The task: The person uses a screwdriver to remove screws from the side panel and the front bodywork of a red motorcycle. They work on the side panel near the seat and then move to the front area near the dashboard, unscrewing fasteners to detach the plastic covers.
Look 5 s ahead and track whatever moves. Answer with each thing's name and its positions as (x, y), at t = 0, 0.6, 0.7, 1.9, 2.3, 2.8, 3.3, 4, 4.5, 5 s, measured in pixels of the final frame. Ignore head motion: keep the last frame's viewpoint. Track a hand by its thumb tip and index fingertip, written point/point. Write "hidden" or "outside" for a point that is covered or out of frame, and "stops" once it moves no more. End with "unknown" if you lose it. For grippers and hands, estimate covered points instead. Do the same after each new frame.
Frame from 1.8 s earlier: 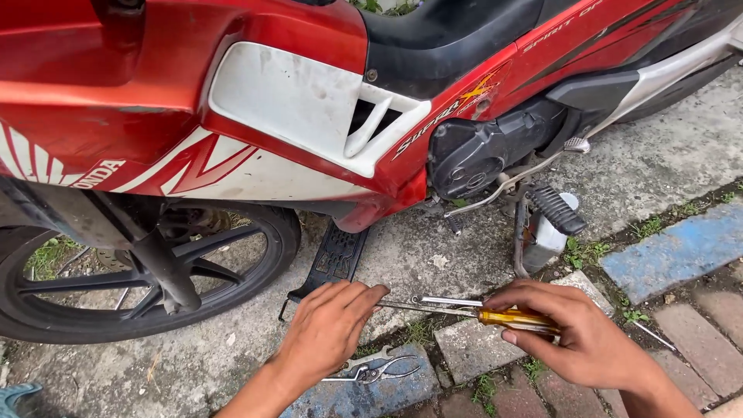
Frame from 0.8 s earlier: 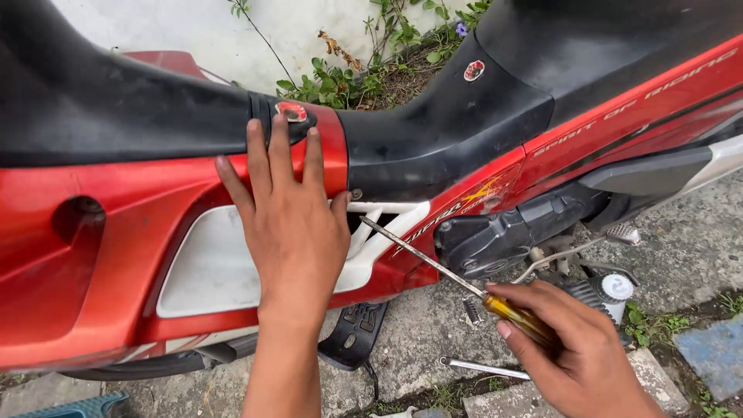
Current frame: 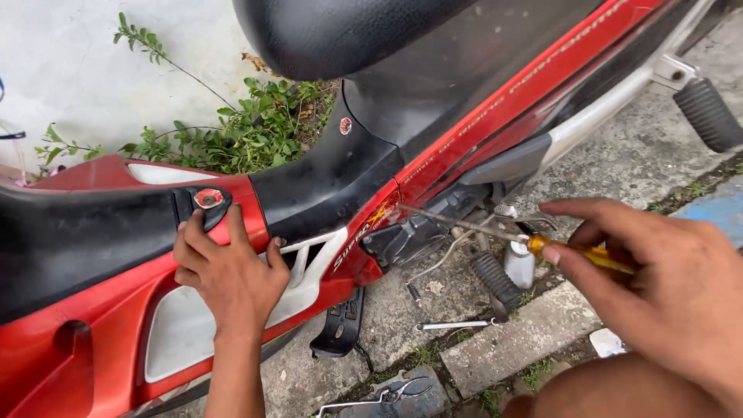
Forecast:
yellow-handled screwdriver: (520, 239) (381, 280) (381, 296) (349, 313) (351, 312) (347, 316) (348, 313) (352, 311) (345, 316) (342, 316)
left hand: (272, 247)/(235, 212) (283, 239)/(257, 199) (274, 232)/(250, 194) (316, 225)/(261, 199) (317, 224)/(261, 193) (318, 225)/(265, 196) (318, 226)/(263, 194) (317, 225)/(266, 190) (318, 226)/(264, 193) (317, 225)/(263, 197)
right hand: (549, 251)/(542, 212) (405, 319)/(399, 282) (405, 337)/(398, 292) (367, 351)/(366, 311) (368, 349)/(365, 309) (368, 353)/(362, 314) (372, 349)/(364, 312) (373, 347)/(368, 308) (369, 351)/(358, 314) (357, 353)/(351, 310)

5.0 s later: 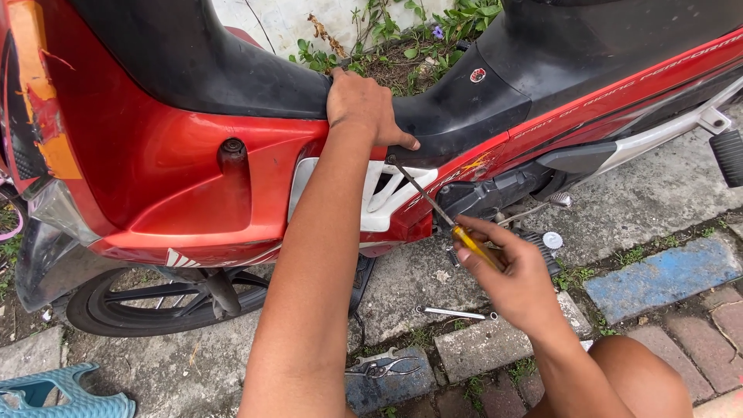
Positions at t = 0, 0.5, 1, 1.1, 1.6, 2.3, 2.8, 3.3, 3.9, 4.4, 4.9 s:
right hand: (460, 255)/(457, 220) (472, 237)/(453, 213) (466, 247)/(456, 213) (465, 247)/(457, 215) (459, 250)/(456, 205) (492, 239)/(457, 227) (476, 227)/(479, 205) (475, 231)/(474, 208) (476, 234)/(488, 209) (469, 240)/(481, 206) (478, 243)/(471, 214)

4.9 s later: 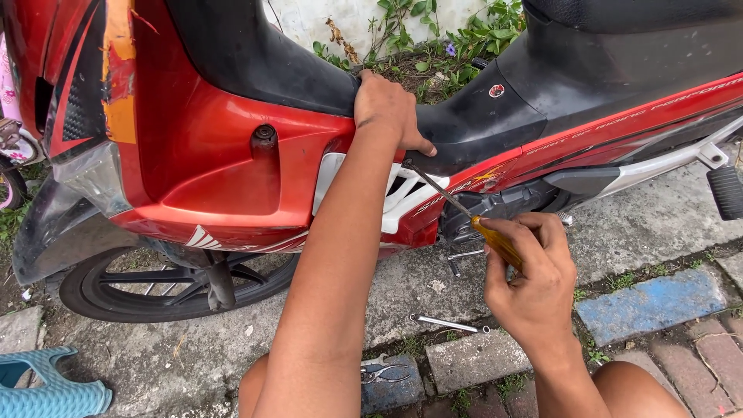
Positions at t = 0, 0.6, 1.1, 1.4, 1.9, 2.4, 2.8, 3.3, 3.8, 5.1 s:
left hand: (440, 156)/(395, 113) (441, 156)/(394, 115) (441, 155)/(393, 116) (441, 156)/(394, 113) (441, 156)/(396, 113) (440, 157)/(395, 114) (440, 157)/(395, 113) (440, 156)/(395, 111) (440, 156)/(395, 109) (405, 163)/(417, 162)
right hand: (496, 248)/(492, 218) (483, 243)/(494, 217) (492, 246)/(495, 219) (511, 239)/(501, 222) (481, 239)/(504, 214) (493, 247)/(496, 218) (504, 241)/(501, 219) (512, 235)/(503, 224) (486, 239)/(504, 216) (494, 233)/(480, 220)

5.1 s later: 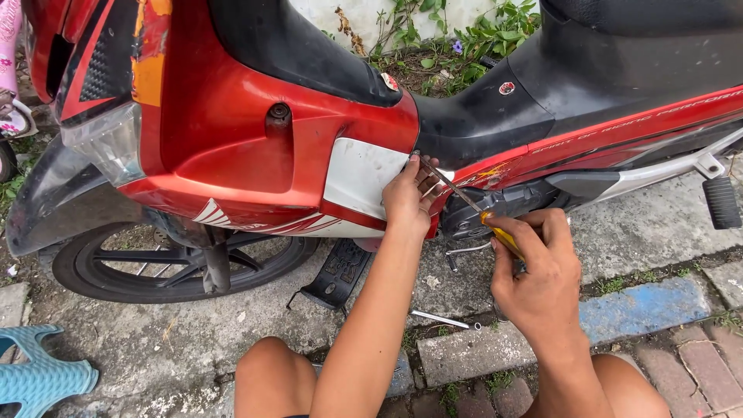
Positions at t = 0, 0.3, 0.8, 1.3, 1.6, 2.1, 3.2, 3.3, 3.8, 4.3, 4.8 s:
right hand: (504, 231)/(492, 218) (490, 247)/(498, 223) (507, 237)/(506, 226) (517, 233)/(515, 217) (507, 238)/(490, 226) (498, 241)/(493, 220) (502, 238)/(498, 224) (501, 237)/(499, 223) (498, 234)/(509, 224) (500, 234)/(506, 219) (497, 237)/(502, 223)

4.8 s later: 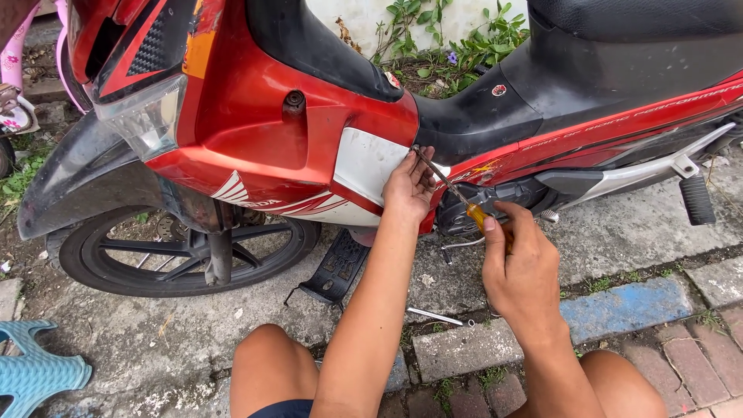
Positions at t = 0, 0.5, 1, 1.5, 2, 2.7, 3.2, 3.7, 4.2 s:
yellow-handled screwdriver: (466, 203) (467, 200) (466, 209) (463, 218) (459, 224) (457, 223) (457, 222) (448, 230) (529, 198)
small metal screw: (416, 147) (416, 149) (415, 149) (415, 150) (415, 151) (432, 155) (451, 155) hidden hidden
left hand: (413, 153)/(422, 149) (414, 150)/(423, 147) (415, 150)/(423, 146) (416, 153)/(424, 148) (415, 153)/(424, 148) (434, 162)/(443, 154) (448, 165)/(452, 145) (435, 148)/(443, 142) (410, 126)/(414, 110)
right hand: (492, 219)/(497, 208) (489, 226)/(490, 209) (483, 230)/(486, 220) (474, 242)/(481, 226) (468, 250)/(473, 232) (465, 253)/(470, 238) (457, 245)/(462, 233) (450, 254)/(454, 241) (531, 229)/(533, 210)

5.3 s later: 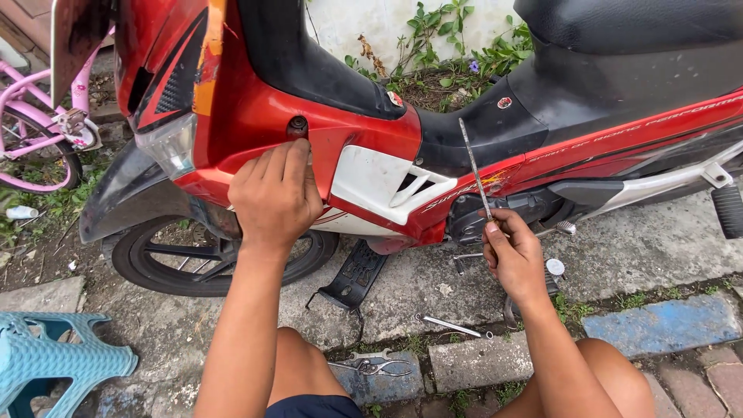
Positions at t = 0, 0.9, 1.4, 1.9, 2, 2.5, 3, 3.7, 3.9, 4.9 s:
yellow-handled screwdriver: (484, 202) (471, 210) (470, 214) (521, 245) (536, 238) (575, 173) outside outside outside (457, 8)
left hand: (304, 159)/(305, 147) (305, 173)/(304, 163) (305, 175)/(300, 167) (309, 170)/(293, 175) (306, 168)/(291, 167) (312, 159)/(310, 157) (317, 200)/(316, 203) (474, 143)/(478, 144) (472, 137)/(481, 128) (445, 154)/(445, 160)
right hand: (493, 225)/(480, 213) (484, 233)/(469, 219) (479, 242)/(470, 225) (511, 269)/(501, 270) (528, 263)/(515, 264) (605, 187)/(581, 204) outside outside outside outside/(455, 18)

